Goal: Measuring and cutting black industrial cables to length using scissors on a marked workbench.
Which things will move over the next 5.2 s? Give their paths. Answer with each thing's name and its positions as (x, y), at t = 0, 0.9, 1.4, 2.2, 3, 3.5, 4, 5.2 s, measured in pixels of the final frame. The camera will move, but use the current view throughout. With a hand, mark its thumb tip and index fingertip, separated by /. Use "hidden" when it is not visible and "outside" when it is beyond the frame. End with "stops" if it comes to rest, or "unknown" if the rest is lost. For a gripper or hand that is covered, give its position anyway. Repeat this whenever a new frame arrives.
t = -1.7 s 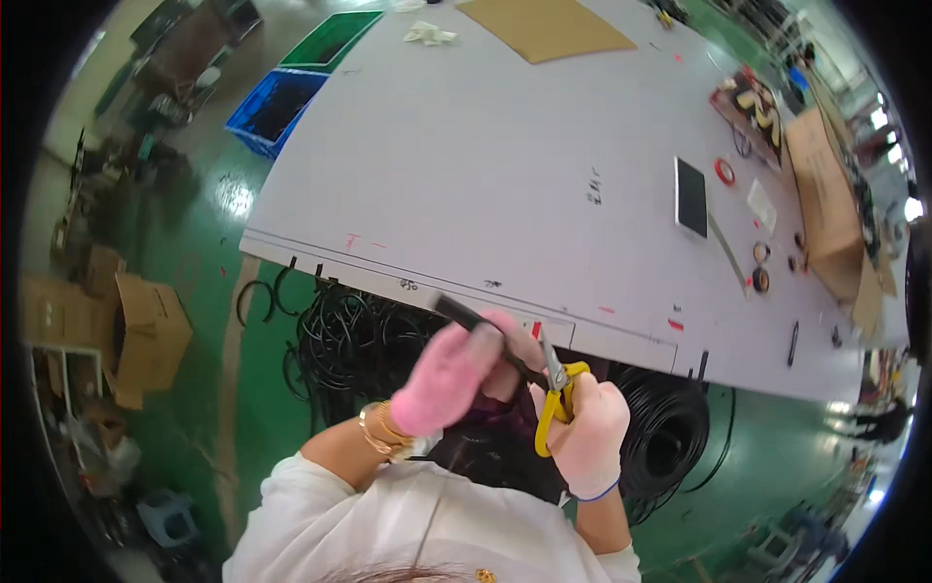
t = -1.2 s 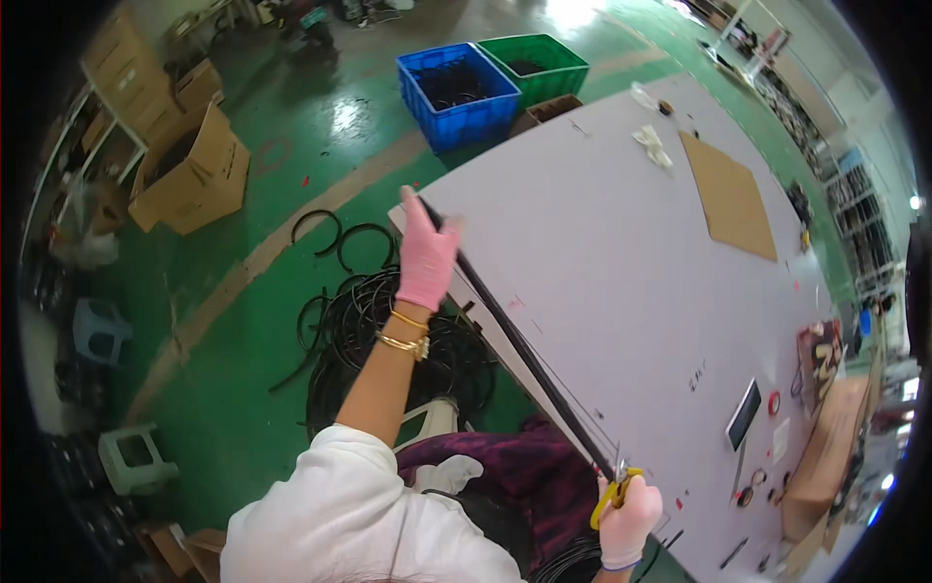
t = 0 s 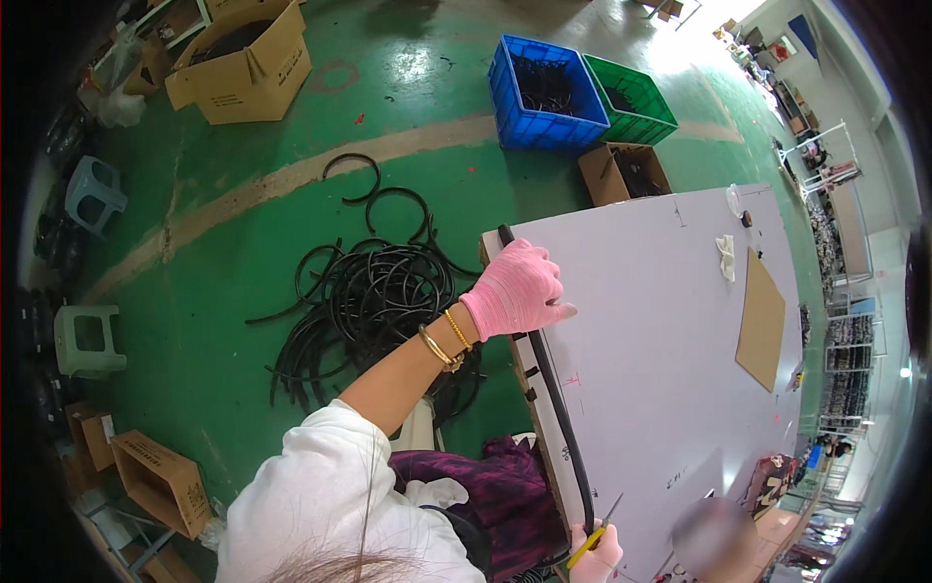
yellow-handled scissors: (594, 536) (583, 539) (605, 550) (595, 523) (609, 535) (596, 529) (590, 526) (593, 517)
long black cable: (555, 394) (548, 414) (560, 453) (544, 443) (556, 444) (553, 454) (550, 451) (574, 459)
left hand: (565, 313)/(532, 305) (551, 311)/(535, 298) (529, 261)/(556, 233) unknown
right hand: (590, 528)/(593, 529) (567, 532)/(584, 531) (587, 556)/(585, 554) (590, 538)/(595, 540) (592, 541)/(593, 545) (582, 539)/(593, 543) (577, 538)/(592, 543) (585, 534)/(590, 533)

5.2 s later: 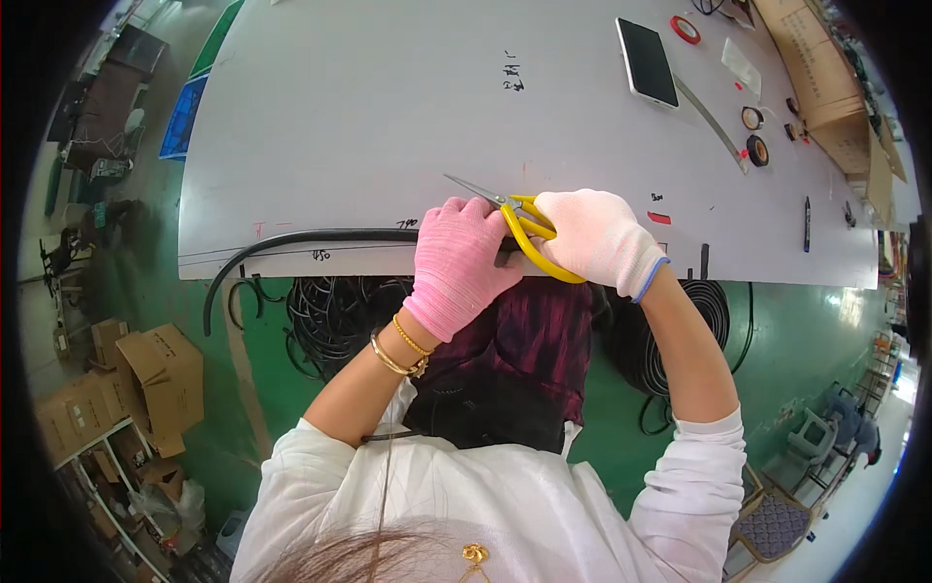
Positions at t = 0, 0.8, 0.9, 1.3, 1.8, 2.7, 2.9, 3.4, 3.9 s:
yellow-handled scissors: (517, 219) (540, 397) (532, 393) (526, 385) (525, 382) (581, 355) (605, 366) (569, 335) (699, 355)
long black cable: (371, 235) (532, 302) (533, 309) (534, 316) (538, 313) (553, 358) (562, 357) (377, 268) (287, 376)
left hand: (511, 256)/(500, 228) (511, 314)/(510, 305) (517, 323)/(516, 316) (520, 332)/(517, 323) (515, 329)/(514, 319) (478, 396)/(521, 375) (370, 325)/(380, 273) (291, 257)/(330, 253) (72, 327)/(92, 350)
right hand: (533, 243)/(555, 229) (511, 426)/(512, 395) (501, 418)/(503, 389) (490, 402)/(503, 382) (500, 385)/(500, 390) (572, 364)/(583, 353) (578, 370)/(596, 362) (556, 344)/(572, 324) (649, 350)/(669, 341)

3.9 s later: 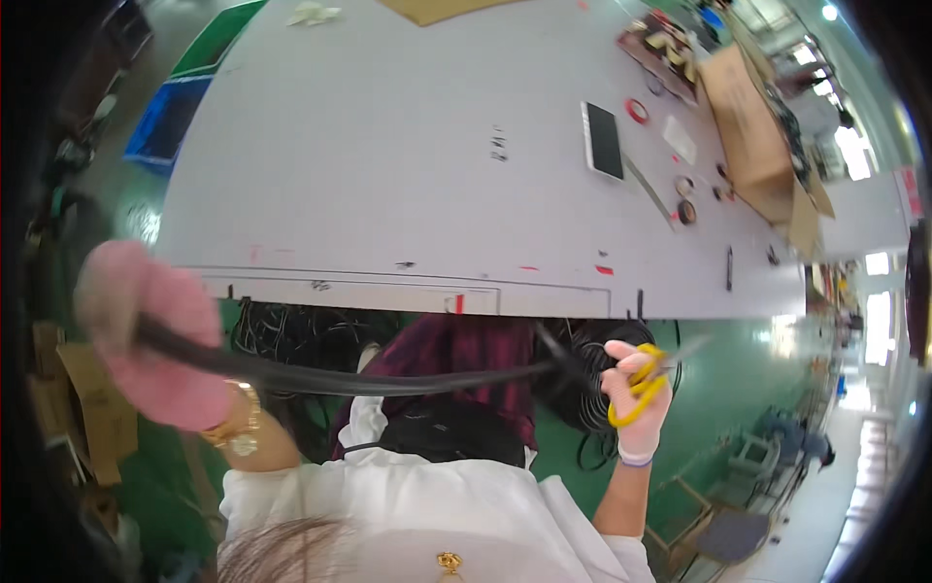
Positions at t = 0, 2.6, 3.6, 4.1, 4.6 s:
yellow-handled scissors: (648, 376) (626, 383) (766, 518) (761, 558) (764, 527)
long black cable: (349, 383) (578, 300) (765, 382) (656, 377) (740, 325)
right hand: (607, 375)/(624, 366) (599, 379)/(598, 369) (762, 505)/(772, 505) (763, 548)/(770, 546) (774, 512)/(766, 507)

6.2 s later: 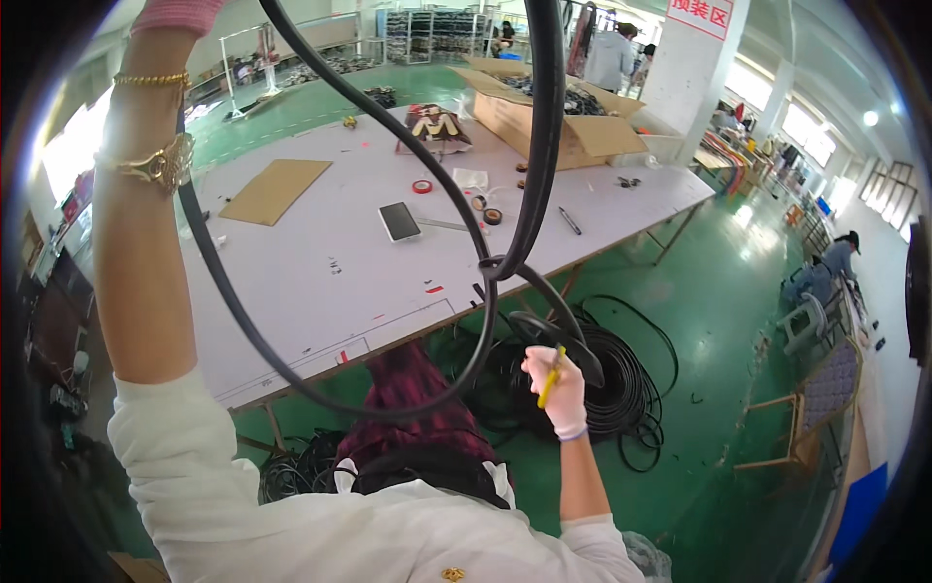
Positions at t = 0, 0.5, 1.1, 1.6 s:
yellow-handled scissors: (552, 376) (650, 298) (666, 266) (751, 130)
long black cable: hidden hidden (391, 190) (559, 105)
right hand: (528, 369)/(530, 361) (618, 295)/(603, 268) (628, 266)/(627, 276) (674, 111)/(660, 109)

